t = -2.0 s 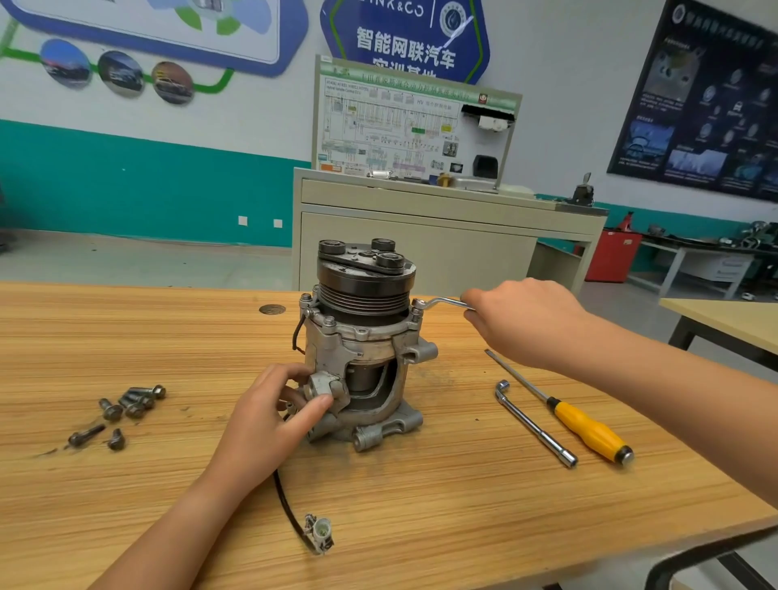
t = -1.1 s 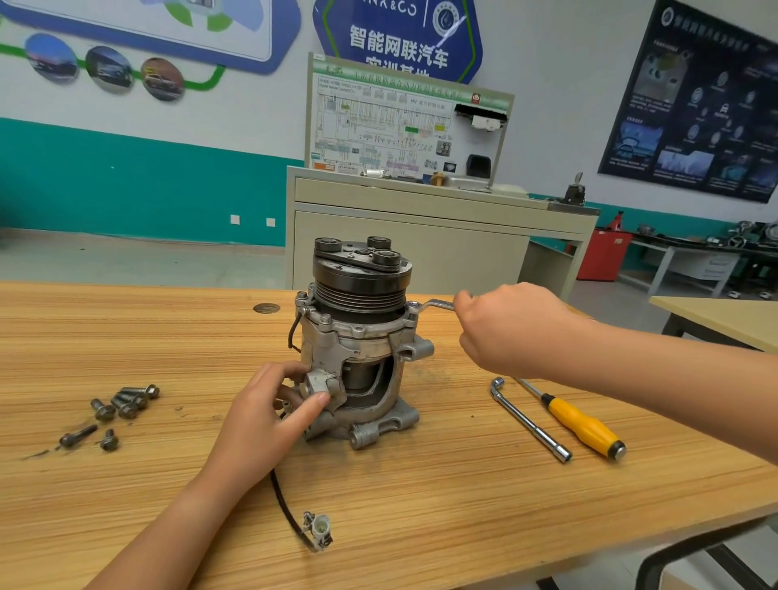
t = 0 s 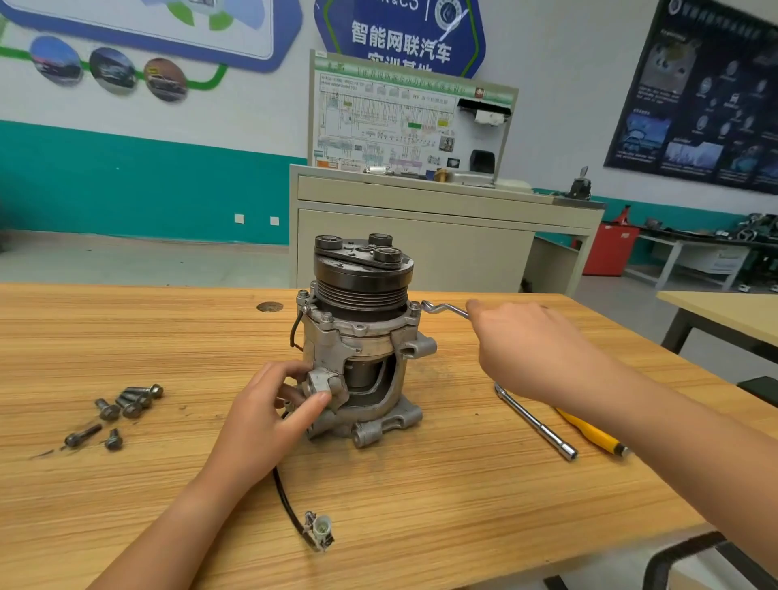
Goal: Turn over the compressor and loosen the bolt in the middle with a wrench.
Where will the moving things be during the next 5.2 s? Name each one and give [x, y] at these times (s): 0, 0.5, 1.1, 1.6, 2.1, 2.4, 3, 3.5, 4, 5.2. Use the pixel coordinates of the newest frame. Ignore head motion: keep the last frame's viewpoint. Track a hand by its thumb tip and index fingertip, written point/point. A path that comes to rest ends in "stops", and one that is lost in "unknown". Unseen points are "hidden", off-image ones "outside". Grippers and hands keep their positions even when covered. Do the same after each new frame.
silver offset ring wrench: [504, 326] [496, 315] [497, 309] [488, 286] [460, 248] [505, 314] [491, 303] [420, 271] [502, 308] [464, 249]
right hand: [492, 323]/[464, 301] [477, 319]/[460, 322] [476, 307]/[462, 296] [476, 282]/[448, 277] [451, 257]/[447, 233] [503, 314]/[469, 288] [482, 303]/[443, 274] [435, 280]/[420, 271] [490, 309]/[464, 287] [455, 235]/[452, 212]

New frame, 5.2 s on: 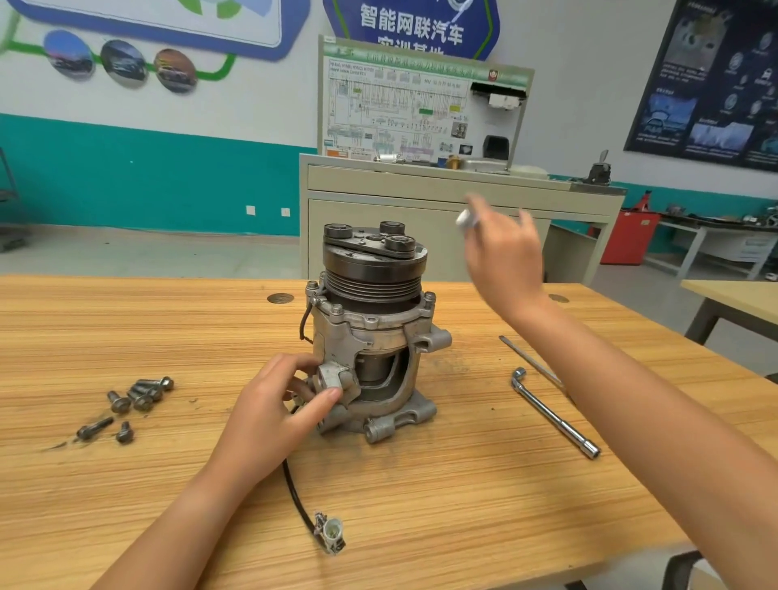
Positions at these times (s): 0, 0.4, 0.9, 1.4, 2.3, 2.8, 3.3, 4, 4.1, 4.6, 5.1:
silver offset ring wrench: [481, 236] [531, 297] [521, 309] [467, 253] [501, 305] [515, 301] [455, 263] [531, 308] [521, 302] [519, 306] [512, 284]
right hand: [472, 221]/[468, 196] [521, 295]/[490, 276] [493, 301]/[477, 283] [461, 243]/[453, 225] [474, 311]/[448, 310] [491, 300]/[453, 293] [475, 265]/[456, 262] [505, 301]/[479, 293] [488, 300]/[467, 295] [489, 302]/[463, 270] [489, 287]/[473, 283]

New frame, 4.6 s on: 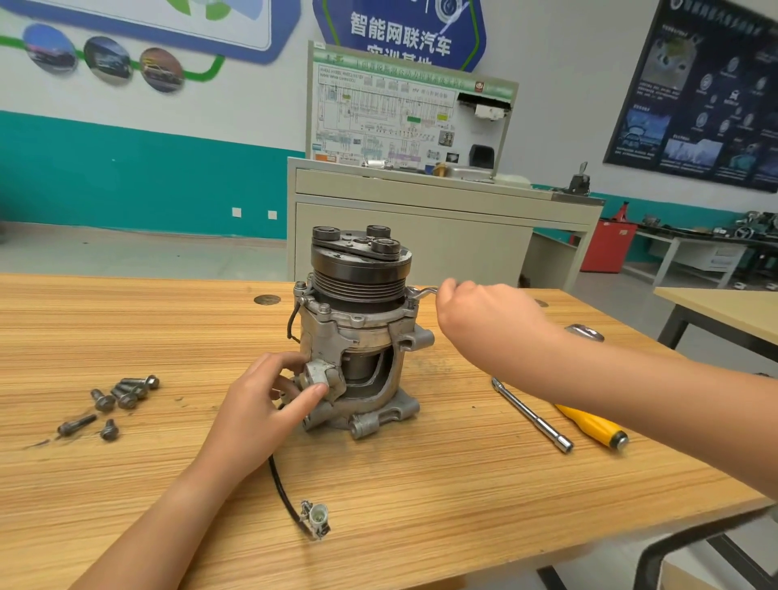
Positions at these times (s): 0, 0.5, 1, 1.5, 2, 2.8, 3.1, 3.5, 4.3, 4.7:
silver offset ring wrench: [496, 308] [490, 287] [468, 248] [496, 306] [481, 270] [470, 358] [488, 354] [514, 365] [487, 366] [488, 368]
dark flange bolt: [412, 296] [412, 296] [412, 296] [412, 296] hidden hidden [422, 272] [101, 347] [97, 405] [94, 433]
left hand: [322, 387]/[316, 364] [324, 388]/[317, 362] [322, 389]/[316, 366] [322, 388]/[317, 364] [320, 388]/[316, 364] [398, 291]/[414, 286] [432, 264]/[431, 261] [108, 359]/[97, 343] [197, 376]/[185, 356] [332, 328]/[304, 269]
right hand: [468, 303]/[444, 273] [469, 290]/[454, 285] [457, 253]/[452, 226] [462, 300]/[430, 275] [463, 266]/[436, 265] [453, 348]/[449, 355] [473, 345]/[465, 360] [502, 347]/[495, 373] [472, 355]/[459, 373] [469, 357]/[458, 374]

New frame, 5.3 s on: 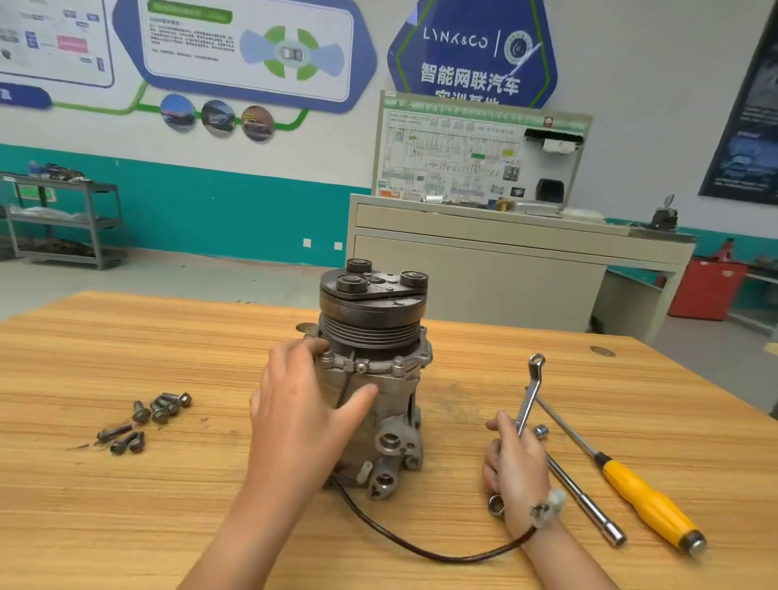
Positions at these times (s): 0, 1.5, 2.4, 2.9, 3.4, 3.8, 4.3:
silver offset ring wrench: [519, 428] [516, 389] [517, 373] [521, 356] [517, 372] [522, 374] [523, 370]
left hand: [378, 382]/[326, 333] [306, 370]/[283, 324] [315, 376]/[305, 328] [315, 373]/[301, 327] [317, 379]/[306, 329] stops
right hand: [500, 409]/[484, 427] [529, 390]/[450, 322] [510, 361]/[448, 315] [514, 335]/[419, 309] [444, 353]/[436, 326] [462, 349]/[447, 321] [469, 351]/[443, 321]

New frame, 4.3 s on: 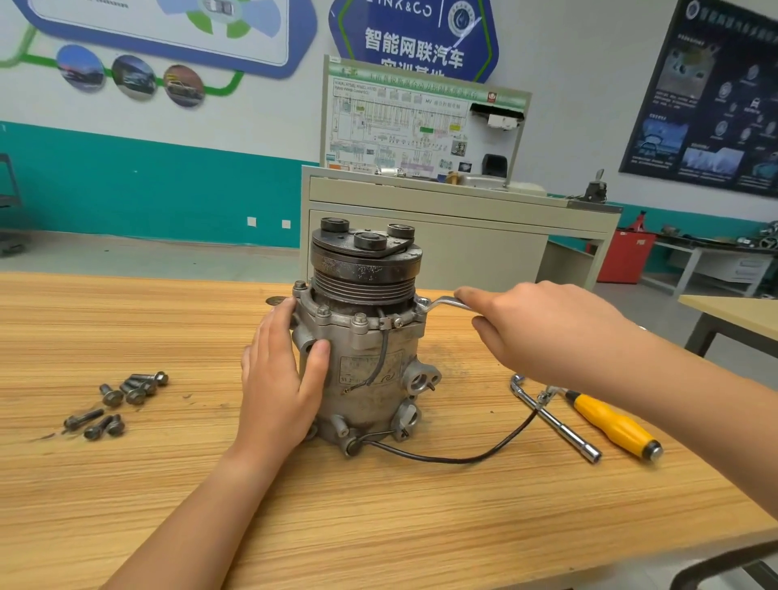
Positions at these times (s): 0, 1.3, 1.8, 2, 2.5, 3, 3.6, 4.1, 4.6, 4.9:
silver offset ring wrench: [523, 314] [511, 301] [513, 308] [512, 307] [508, 301] [428, 266] [526, 317] [521, 324] [439, 267] [485, 243]
left hand: [320, 340]/[293, 294] [315, 339]/[289, 296] [316, 340]/[288, 296] [332, 332]/[282, 274] [375, 309]/[296, 255] stops
right hand: [471, 300]/[442, 274] [460, 294]/[450, 285] [491, 308]/[490, 309] [494, 302]/[489, 305] [491, 297]/[485, 299] [439, 269]/[424, 258] [498, 308]/[473, 282] [495, 320]/[473, 294] [463, 261]/[437, 258] [471, 246]/[467, 231]

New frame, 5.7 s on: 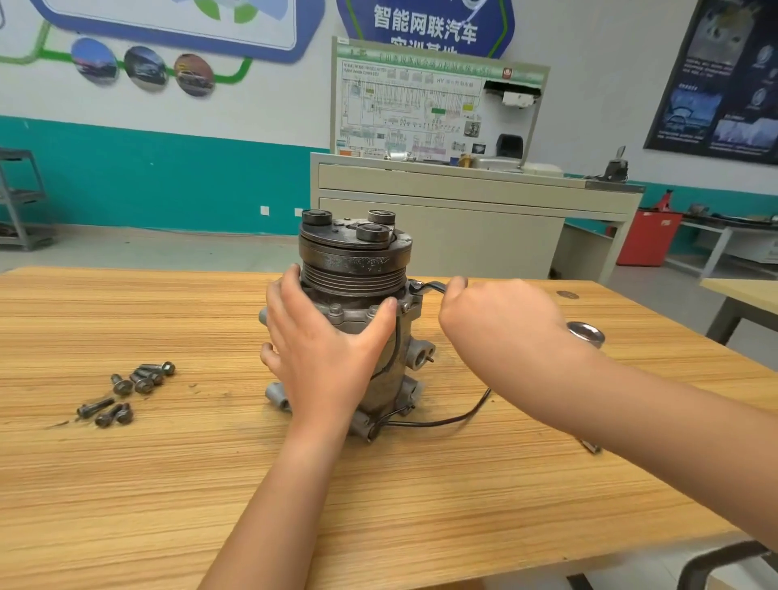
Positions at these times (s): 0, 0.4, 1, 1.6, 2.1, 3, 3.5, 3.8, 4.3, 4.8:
silver offset ring wrench: [496, 305] [499, 272] [518, 232] [510, 295] [451, 256] [501, 300] [494, 272] [418, 259] [514, 305] [510, 289]
right hand: [477, 304]/[446, 271] [504, 261]/[456, 250] [496, 241]/[497, 204] [487, 292]/[462, 276] [467, 256]/[442, 254] [478, 298]/[462, 306] [489, 268]/[466, 264] [428, 258]/[409, 256] [494, 297]/[468, 278] [476, 289]/[490, 288]

